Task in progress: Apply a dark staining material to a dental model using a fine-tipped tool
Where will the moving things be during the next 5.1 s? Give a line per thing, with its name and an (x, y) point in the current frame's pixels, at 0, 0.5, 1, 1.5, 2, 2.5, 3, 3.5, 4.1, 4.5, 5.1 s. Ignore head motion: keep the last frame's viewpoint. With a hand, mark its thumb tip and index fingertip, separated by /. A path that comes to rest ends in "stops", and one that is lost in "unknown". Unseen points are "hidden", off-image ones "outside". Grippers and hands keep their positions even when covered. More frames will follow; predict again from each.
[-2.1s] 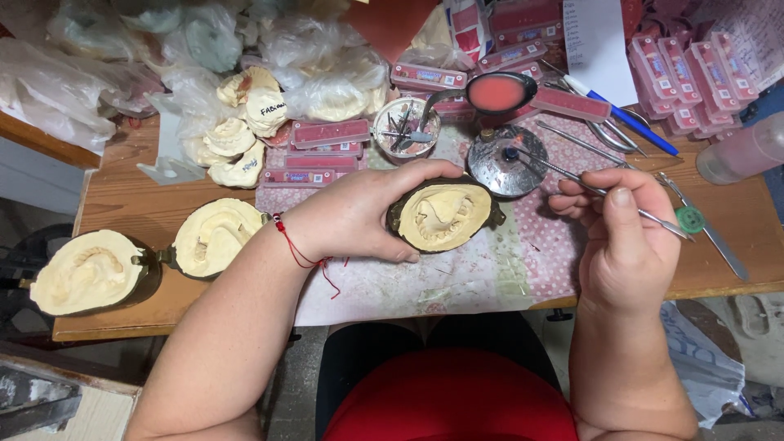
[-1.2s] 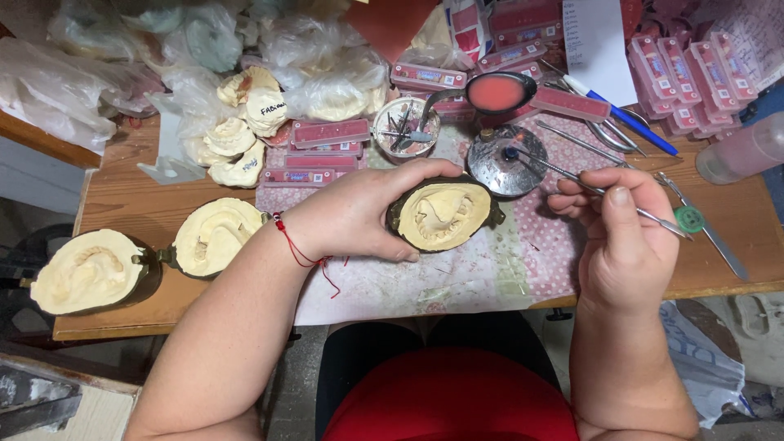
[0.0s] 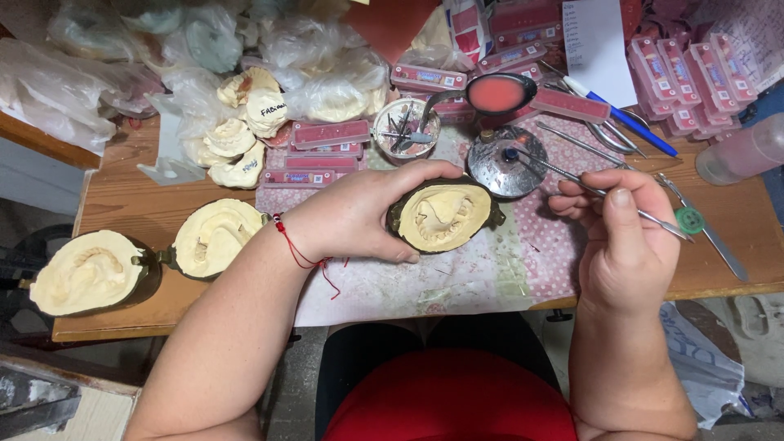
double-ended metal wax carving tool: (603, 194) (603, 194) (603, 194) (603, 194) (553, 274) (539, 266) (536, 259) (527, 235) (514, 234) (517, 249) (517, 219)
right hand: (615, 190)/(594, 182) (614, 190)/(594, 182) (615, 188)/(594, 181) (615, 188)/(594, 181) (573, 274)/(549, 269) (556, 265)/(531, 262) (551, 255)/(531, 259) (521, 218)/(513, 241) (503, 213)/(478, 227) (508, 244)/(478, 253) (507, 213)/(477, 228)

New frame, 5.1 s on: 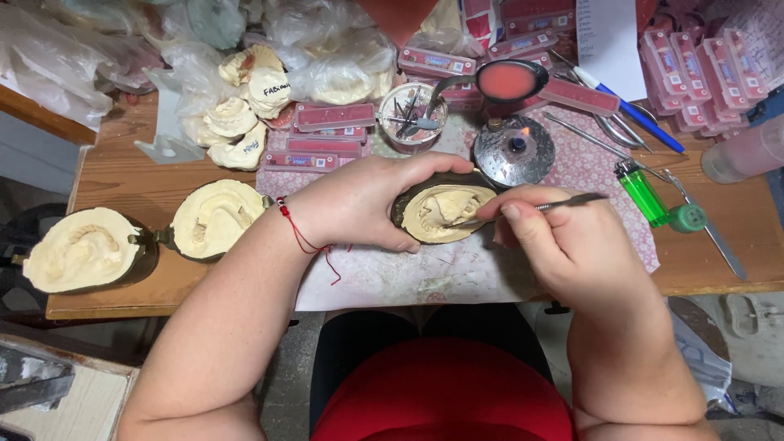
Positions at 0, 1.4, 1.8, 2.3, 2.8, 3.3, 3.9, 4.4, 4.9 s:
double-ended metal wax carving tool: (524, 211) (552, 258) (539, 247) (568, 249) (614, 186) stops
left hand: (409, 248)/(469, 172) (408, 247)/(467, 172) (406, 248)/(467, 172) (401, 245)/(465, 170) (413, 249)/(455, 168) (414, 260)/(470, 164) (422, 252)/(469, 155) (422, 250)/(468, 153) (415, 248)/(467, 164)
right hand: (515, 204)/(483, 219) (548, 253)/(507, 261) (528, 241)/(496, 242) (565, 239)/(532, 248) (630, 182)/(599, 166) (639, 182)/(601, 168) (632, 184)/(601, 169) stops

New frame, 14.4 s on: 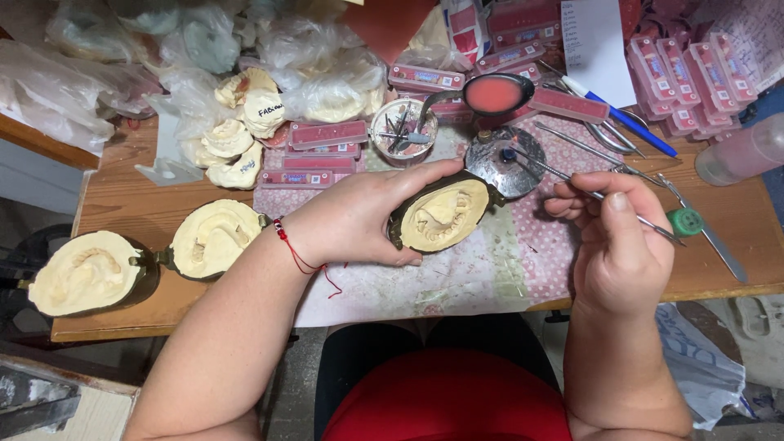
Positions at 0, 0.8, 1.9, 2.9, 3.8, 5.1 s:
double-ended metal wax carving tool: (600, 197) (600, 197) (600, 197) (539, 267) (536, 266) (498, 247)
right hand: (611, 194)/(583, 181) (611, 195)/(585, 183) (615, 196)/(584, 182) (551, 264)/(528, 263) (546, 263)/(523, 266) (473, 234)/(470, 252)

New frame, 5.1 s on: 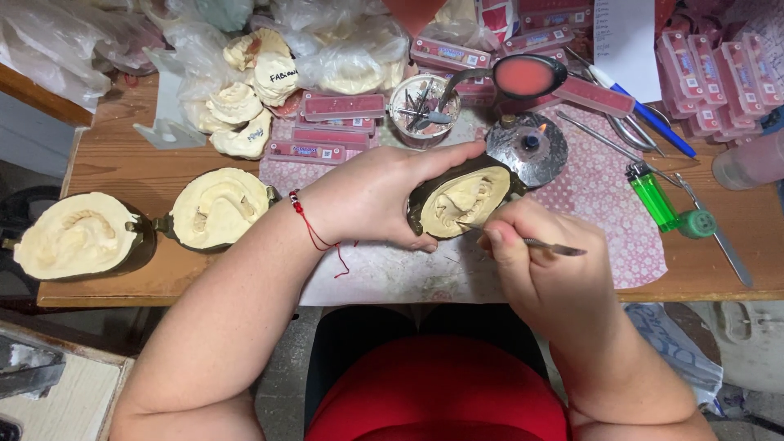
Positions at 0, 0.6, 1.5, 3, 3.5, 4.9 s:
double-ended metal wax carving tool: (522, 239) (526, 254) (551, 225) (620, 188) stops
left hand: (433, 244)/(483, 146) (432, 244)/(481, 144) (429, 244)/(480, 146) (423, 254)/(472, 149) stops
right hand: (498, 223)/(490, 242) (509, 247)/(488, 245) (537, 211)/(508, 216) (645, 193)/(612, 175) stops

